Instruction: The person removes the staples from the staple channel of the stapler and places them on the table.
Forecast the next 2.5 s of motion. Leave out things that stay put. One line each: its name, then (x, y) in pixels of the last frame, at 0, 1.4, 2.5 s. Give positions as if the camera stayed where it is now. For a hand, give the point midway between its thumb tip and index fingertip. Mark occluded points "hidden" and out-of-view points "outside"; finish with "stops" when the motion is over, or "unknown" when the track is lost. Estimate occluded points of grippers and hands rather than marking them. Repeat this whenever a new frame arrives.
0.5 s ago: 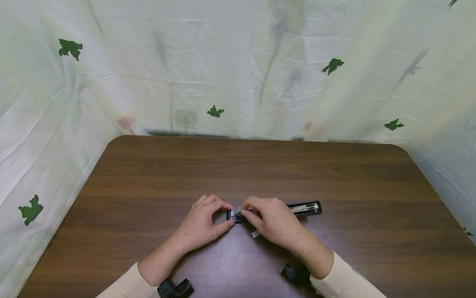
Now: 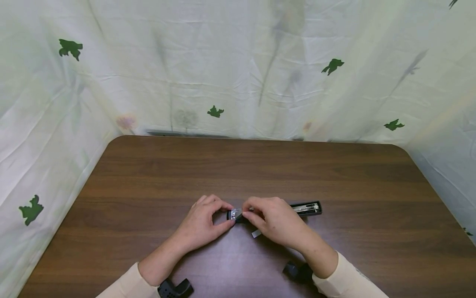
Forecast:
silver strip of staples: (237, 213) (236, 245) (236, 245)
right hand: (236, 216) (240, 243) (235, 238)

